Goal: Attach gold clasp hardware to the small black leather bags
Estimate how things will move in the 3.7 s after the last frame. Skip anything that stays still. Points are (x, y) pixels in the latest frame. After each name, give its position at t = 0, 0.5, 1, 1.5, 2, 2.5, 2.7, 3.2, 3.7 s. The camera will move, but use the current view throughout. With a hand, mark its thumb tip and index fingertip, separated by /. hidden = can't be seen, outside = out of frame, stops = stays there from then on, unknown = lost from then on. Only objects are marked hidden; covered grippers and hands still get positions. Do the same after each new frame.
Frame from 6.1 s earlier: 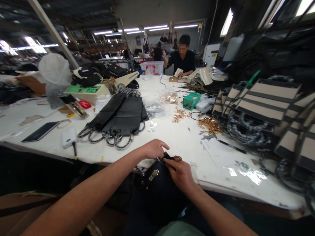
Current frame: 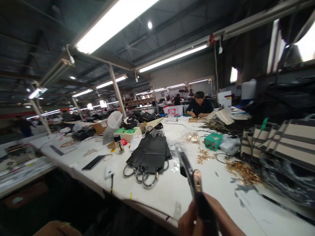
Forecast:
small black leather bag with handles: hidden hidden (212, 213) (206, 201) (205, 203) (210, 217) (210, 220) (210, 221) (205, 205)
gold turn-lock clasp: hidden hidden hidden hidden (204, 159) (198, 173) (196, 180) (197, 182) (196, 187)

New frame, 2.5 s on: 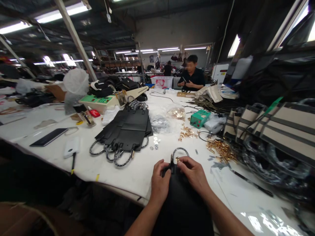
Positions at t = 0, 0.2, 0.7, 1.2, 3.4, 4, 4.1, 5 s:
small black leather bag with handles: (183, 205) (183, 211) (183, 213) (180, 193) (190, 180) (186, 204) (185, 202) (179, 204)
gold turn-lock clasp: (178, 159) (174, 166) (175, 169) (172, 174) (173, 167) (182, 161) (185, 161) (183, 171)
left hand: (168, 171)/(168, 165) (171, 171)/(171, 164) (173, 171)/(173, 166) (175, 176)/(174, 172) (173, 171)/(172, 167) (180, 177)/(180, 173) (179, 176)/(180, 172) (170, 175)/(174, 173)
right hand: (180, 163)/(178, 163) (178, 168)/(173, 167) (179, 168)/(175, 168) (176, 176)/(174, 176) (175, 169)/(171, 167) (187, 161)/(183, 159) (188, 161)/(184, 158) (186, 173)/(182, 170)

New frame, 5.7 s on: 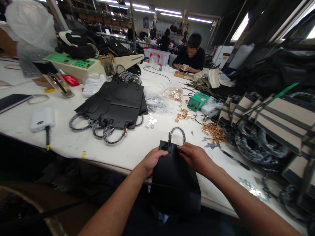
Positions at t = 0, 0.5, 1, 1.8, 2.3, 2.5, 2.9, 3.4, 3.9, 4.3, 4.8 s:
small black leather bag with handles: (175, 178) (175, 179) (174, 178) (175, 179) (166, 162) (166, 156) (167, 165) (173, 171) (172, 180) (175, 177) (178, 177)
left hand: (168, 153)/(170, 152) (168, 154)/(170, 151) (168, 154)/(169, 151) (168, 153)/(170, 152) (164, 159)/(169, 154) (164, 160)/(169, 155) (164, 156)/(168, 152) (167, 151)/(168, 149) (172, 155)/(171, 149) (171, 153)/(168, 146) (173, 146)/(166, 148)

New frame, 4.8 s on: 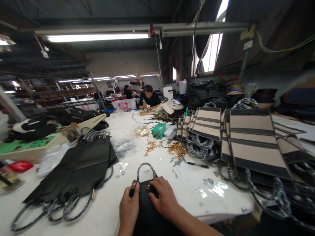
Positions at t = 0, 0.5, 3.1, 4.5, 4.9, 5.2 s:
small black leather bag with handles: (150, 215) (147, 220) hidden hidden hidden (140, 202)
gold turn-lock clasp: (148, 187) (148, 187) hidden hidden hidden (141, 187)
left hand: (138, 184)/(136, 190) (133, 190)/(137, 194) unknown
right hand: (153, 196)/(149, 187) (154, 194)/(150, 186) (88, 179)/(92, 169) (79, 180)/(82, 174) (91, 219)/(87, 218) (139, 217)/(132, 218)

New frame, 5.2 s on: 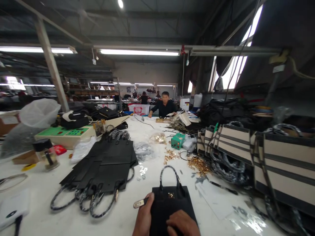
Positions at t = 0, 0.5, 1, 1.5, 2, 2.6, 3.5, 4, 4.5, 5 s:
small black leather bag with handles: (170, 211) (172, 221) (176, 226) (173, 212) (166, 214) (180, 210) outside outside stops
small gold metal fitting: hidden hidden hidden (193, 167) (137, 162) (148, 197) (159, 198) (157, 197) (160, 198) (161, 194)
right hand: (169, 228)/(164, 226) (184, 214)/(181, 212) (195, 170)/(194, 169) (194, 167)/(194, 170) (141, 161)/(141, 164) (150, 202)/(147, 194) (160, 198)/(160, 199) (159, 199)/(159, 200) (160, 200)/(161, 203) (161, 198)/(161, 191)

